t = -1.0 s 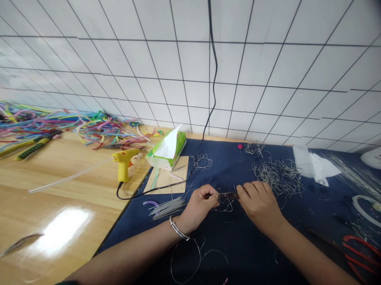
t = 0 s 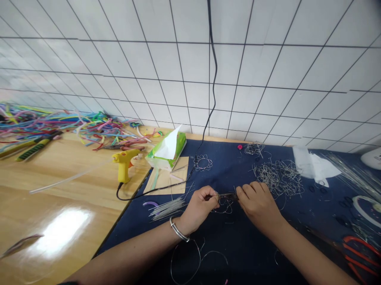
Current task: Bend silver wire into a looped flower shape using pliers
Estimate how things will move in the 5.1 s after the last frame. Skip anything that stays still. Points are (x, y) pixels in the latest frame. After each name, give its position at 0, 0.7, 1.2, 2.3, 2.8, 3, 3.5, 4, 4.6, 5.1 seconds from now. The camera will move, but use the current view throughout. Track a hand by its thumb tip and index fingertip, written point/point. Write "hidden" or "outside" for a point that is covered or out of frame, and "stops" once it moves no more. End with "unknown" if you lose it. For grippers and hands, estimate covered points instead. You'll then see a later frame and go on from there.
right hand: (244, 196)/(237, 190) (244, 196)/(240, 195) (241, 196)/(242, 197) (241, 195)/(239, 192) (243, 196)/(240, 192) (243, 195)/(241, 191) (241, 197)/(239, 193) (241, 197)/(241, 195) (242, 198)/(241, 198) (243, 197)/(243, 202)

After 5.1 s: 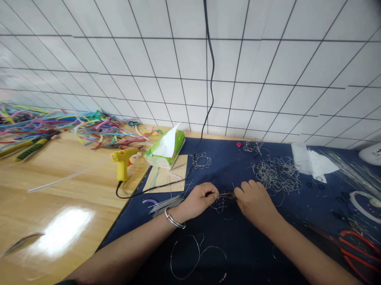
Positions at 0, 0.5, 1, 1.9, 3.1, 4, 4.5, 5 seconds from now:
looped silver wire flower: (221, 203) (222, 202) (222, 202) (222, 201) (222, 200) (222, 198) (223, 197) (219, 193)
left hand: (216, 195)/(219, 200) (217, 194)/(219, 198) (220, 194)/(219, 196) (218, 193)/(219, 195) (217, 192)/(216, 196) (215, 193)/(216, 196) (217, 194)/(217, 196) (214, 187)/(214, 190)
right hand: (242, 194)/(242, 199) (235, 196)/(239, 200) (231, 199)/(237, 205) (236, 195)/(239, 197) (238, 193)/(238, 198) (237, 194)/(238, 197) (234, 197)/(238, 200) (240, 191)/(241, 190)

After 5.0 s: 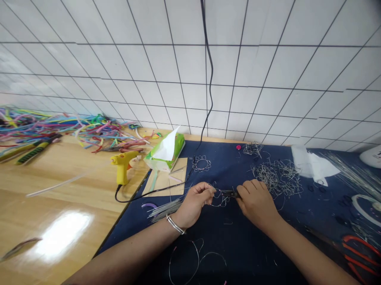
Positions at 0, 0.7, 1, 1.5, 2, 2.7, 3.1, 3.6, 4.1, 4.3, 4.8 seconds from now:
right hand: (240, 195)/(241, 193) (241, 194)/(240, 192) (235, 198)/(239, 199) (235, 199)/(238, 200) (238, 197)/(243, 199) (244, 199)/(248, 202) (244, 196)/(247, 197) stops

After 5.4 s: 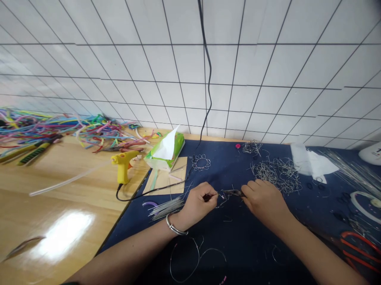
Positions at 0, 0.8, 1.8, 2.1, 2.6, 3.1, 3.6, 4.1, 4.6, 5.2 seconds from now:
looped silver wire flower: (222, 198) (220, 198) (222, 200) (222, 200) (222, 198) (219, 200) (218, 201) (217, 199) (218, 200) (217, 209)
right hand: (245, 194)/(247, 197) (241, 198)/(245, 202) (234, 195)/(240, 199) (233, 197)/(239, 201) (234, 197)/(240, 201) (235, 199)/(243, 204) (234, 200)/(242, 204) (240, 195)/(242, 198) stops

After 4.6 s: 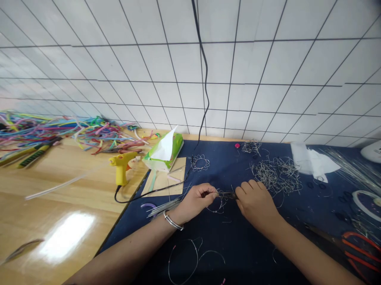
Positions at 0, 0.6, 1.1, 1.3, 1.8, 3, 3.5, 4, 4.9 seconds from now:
looped silver wire flower: (217, 201) (216, 209) (214, 214) (215, 209) (217, 203) (218, 201) stops
left hand: (217, 194)/(217, 198) (217, 197)/(217, 202) (218, 202)/(217, 207) (217, 198)/(215, 202) (215, 193)/(215, 198) stops
right hand: (240, 195)/(241, 198) (239, 192)/(242, 197) (237, 195)/(241, 200) (238, 195)/(241, 199) (233, 199)/(239, 202) (238, 197)/(240, 199) (240, 194)/(241, 198) (240, 193)/(240, 198) (236, 196)/(239, 198)

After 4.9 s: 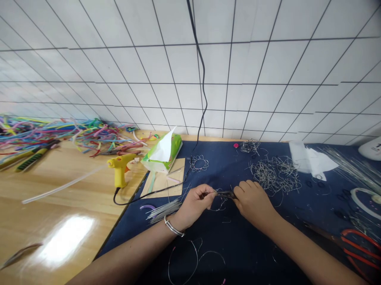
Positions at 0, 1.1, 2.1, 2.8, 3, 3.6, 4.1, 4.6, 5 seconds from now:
needle-nose pliers: (232, 196) (233, 197) (235, 197) (235, 194) (241, 191) (243, 195) (242, 192) (242, 190) (244, 193)
left hand: (216, 194)/(215, 197) (214, 193)/(215, 198) (216, 194)/(218, 196) (216, 194)/(215, 195) (215, 193)/(212, 193) stops
right hand: (236, 195)/(239, 198) (232, 201)/(239, 204) (237, 199)/(241, 201) (242, 194)/(242, 196) (245, 191)/(248, 193) (253, 194)/(251, 197) (254, 191)/(251, 195) (249, 192)/(250, 194) (251, 195)/(251, 195)

